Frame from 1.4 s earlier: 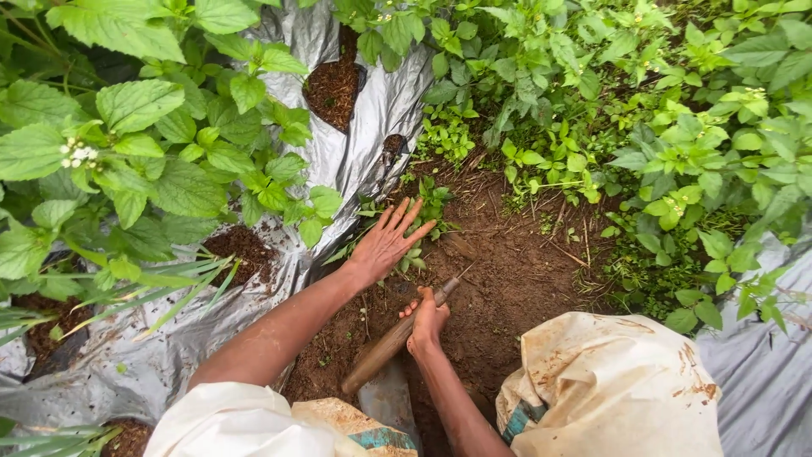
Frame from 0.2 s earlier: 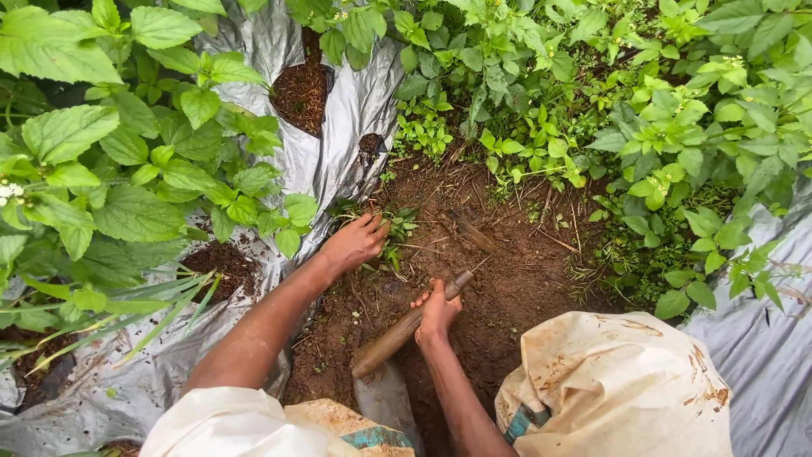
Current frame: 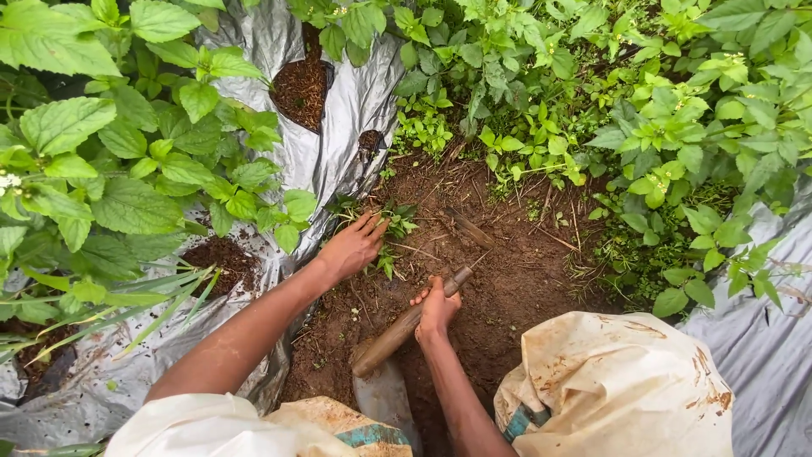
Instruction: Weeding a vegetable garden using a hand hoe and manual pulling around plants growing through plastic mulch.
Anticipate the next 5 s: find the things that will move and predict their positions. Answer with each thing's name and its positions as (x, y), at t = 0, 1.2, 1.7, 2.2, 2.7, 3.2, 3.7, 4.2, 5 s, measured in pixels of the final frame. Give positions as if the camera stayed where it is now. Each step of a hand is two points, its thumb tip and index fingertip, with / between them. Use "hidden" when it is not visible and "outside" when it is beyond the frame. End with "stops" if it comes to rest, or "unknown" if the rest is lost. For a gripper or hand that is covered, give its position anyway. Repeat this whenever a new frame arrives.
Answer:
wooden-handled hand hoe: (419, 312) (424, 311) (423, 308) (420, 308) (418, 307) (425, 288) (423, 176) (419, 292) (428, 266)
clump of small weeds: (388, 230) (386, 221) (382, 223) (384, 225) (385, 224) (384, 222) (365, 250) stops
left hand: (370, 257)/(375, 244) (373, 247)/(381, 243) (375, 244)/(387, 235) (362, 238)/(389, 195) (374, 237)/(383, 218) (387, 237)/(386, 198) (334, 303)/(296, 225) (316, 308)/(280, 236) (324, 257)/(323, 258)
right hand: (431, 278)/(433, 285) (433, 279)/(436, 286) (433, 277)/(434, 285) (433, 275)/(435, 284) (426, 278)/(429, 286) (416, 265)/(418, 269) (382, 169)/(399, 180) (397, 308)/(406, 307) (398, 280)/(411, 279)

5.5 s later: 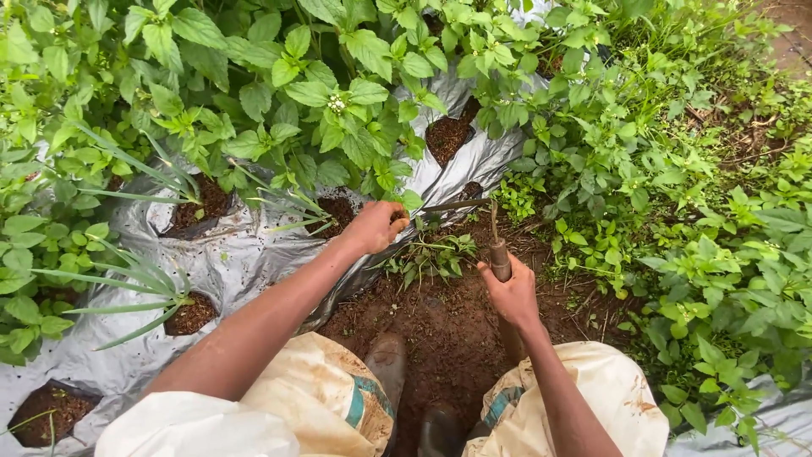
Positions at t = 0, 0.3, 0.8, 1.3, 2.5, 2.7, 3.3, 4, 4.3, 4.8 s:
wooden-handled hand hoe: (504, 277) (492, 278) (484, 283) (487, 279) (483, 281) (482, 279) (484, 278) stops
left hand: (403, 226)/(400, 230) (412, 242)/(413, 207) (429, 240)/(428, 234) (410, 242)/(407, 245) (428, 279)/(416, 245) (424, 281)/(412, 245) (411, 266)/(408, 249) (408, 249)/(408, 245) (397, 251)/(393, 258) (387, 263)/(385, 267)
right hand: (478, 270)/(487, 281) (465, 279)/(473, 284) (461, 290)/(469, 294) (464, 283)/(474, 291) (462, 290)/(470, 295) (462, 290)/(473, 294) (468, 293)/(477, 290) (460, 289)/(470, 291) (463, 280)/(474, 286) (468, 282)/(479, 285)

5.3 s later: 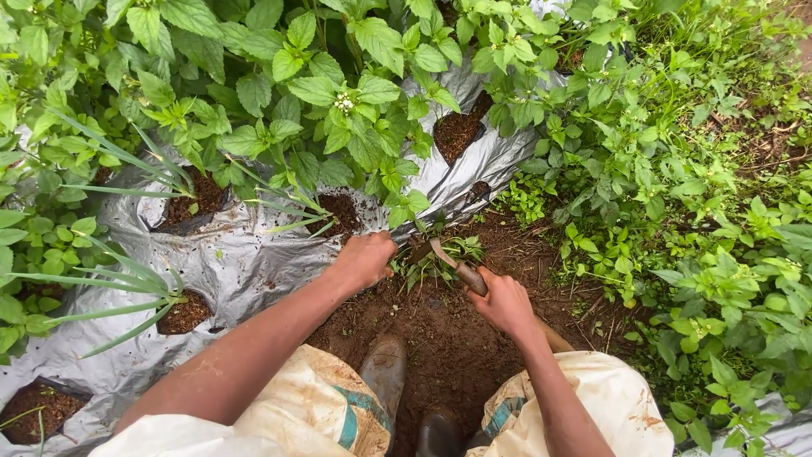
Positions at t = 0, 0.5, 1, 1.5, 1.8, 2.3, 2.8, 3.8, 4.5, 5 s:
wooden-handled hand hoe: (485, 288) (466, 310) (464, 297) (462, 284) stops
long-stemmed flowering weed: (355, 127) (355, 127) (355, 127) (355, 127) (355, 127) (355, 127) (355, 127) (355, 127) (406, 4) (409, 13)
left hand: (387, 270)/(386, 263) (367, 262)/(370, 256) (391, 178)/(386, 190) (382, 157)/(381, 168) (344, 172)/(346, 183) (317, 207)/(323, 216) (330, 214)/(338, 221) (375, 175)/(386, 177) (356, 192)/(358, 190) (413, 206)/(416, 202)
right hand: (469, 298)/(476, 292) (454, 324)/(460, 314) (401, 229)/(399, 207) (393, 176)/(400, 171) (388, 172)/(395, 169) (384, 180)/(390, 178) (388, 190)/(395, 192) (392, 185)/(398, 187) (379, 155)/(382, 162) (385, 149)/(386, 158)

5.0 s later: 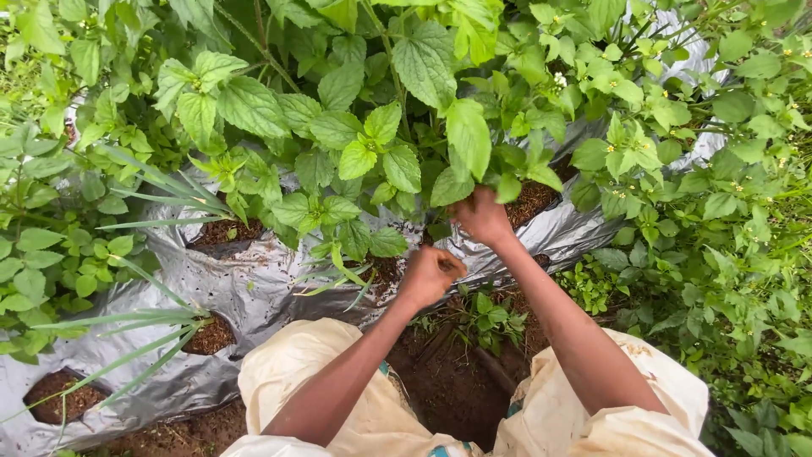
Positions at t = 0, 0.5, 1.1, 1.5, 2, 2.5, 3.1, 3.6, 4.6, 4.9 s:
long-stemmed flowering weed: (523, 127) (526, 126) (508, 161) (466, 153) (466, 153) (466, 153) (529, 164) (558, 158) (530, 162) (524, 159)
left hand: (461, 278)/(466, 274) (446, 253)/(443, 256) (411, 208)/(428, 205) (407, 235)/(422, 220) (419, 237)/(427, 224) (418, 232)/(422, 231) (425, 226)/(435, 216) (401, 222)/(411, 208) (412, 221)/(424, 216) (423, 220)/(393, 221)
right hand: (444, 212)/(442, 217) (459, 213)/(455, 224) (439, 236)/(451, 226) (443, 231)/(434, 225) (437, 228)/(441, 230) (446, 230)/(446, 231) (442, 238)/(453, 237) (450, 225)/(464, 228) (469, 209)/(474, 225) (466, 210)/(468, 229)

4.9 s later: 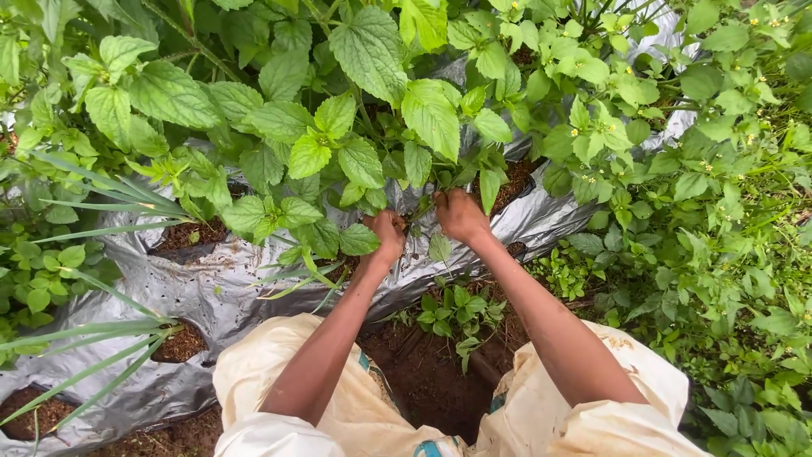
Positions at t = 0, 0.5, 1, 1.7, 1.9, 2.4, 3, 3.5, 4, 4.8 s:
long-stemmed flowering weed: (480, 152) (473, 137) (485, 130) (484, 127) (480, 126) (478, 119) (478, 127) (482, 131) (483, 134) (481, 143)
left hand: (395, 216)/(366, 219) (397, 221)/(377, 217) (417, 219)/(424, 203) (417, 202)/(418, 201) (413, 206)/(411, 204) (406, 223)/(396, 205) (417, 228)/(398, 198) (416, 229)/(401, 194) (415, 234)/(407, 195) (417, 213)/(395, 193)
right hand: (433, 205)/(438, 225) (428, 197)/(434, 203) (431, 218)/(433, 211) (418, 228)/(418, 223) (416, 233)/(413, 227) (429, 208)/(434, 205) (431, 205)/(438, 208) (429, 220)/(434, 203) (422, 226)/(428, 220) (435, 267)/(431, 251)

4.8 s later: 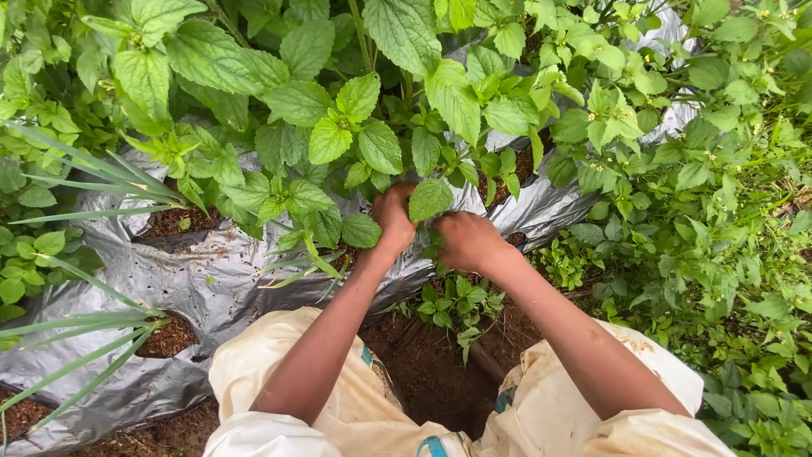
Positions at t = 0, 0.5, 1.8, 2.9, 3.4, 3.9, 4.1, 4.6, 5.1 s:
long-stemmed flowering weed: (507, 124) (524, 140) (527, 158) (523, 207) (524, 257) (486, 293) (475, 298) (454, 294) (454, 294)
left hand: (422, 201)/(398, 181) (413, 207)/(411, 195) (412, 211)/(413, 205) (404, 214)/(404, 208) (408, 217)/(409, 216) (391, 219)/(396, 227) (409, 218)/(406, 223) (409, 229)/(413, 228) (406, 228)/(409, 222)
right hand: (443, 256)/(437, 239) (450, 217)/(449, 221) (437, 213)/(432, 207) (429, 214)/(431, 215) (428, 222)/(428, 223) (434, 241)/(438, 243) (429, 276)/(425, 270) (419, 221)/(415, 216) (429, 209)/(413, 200)

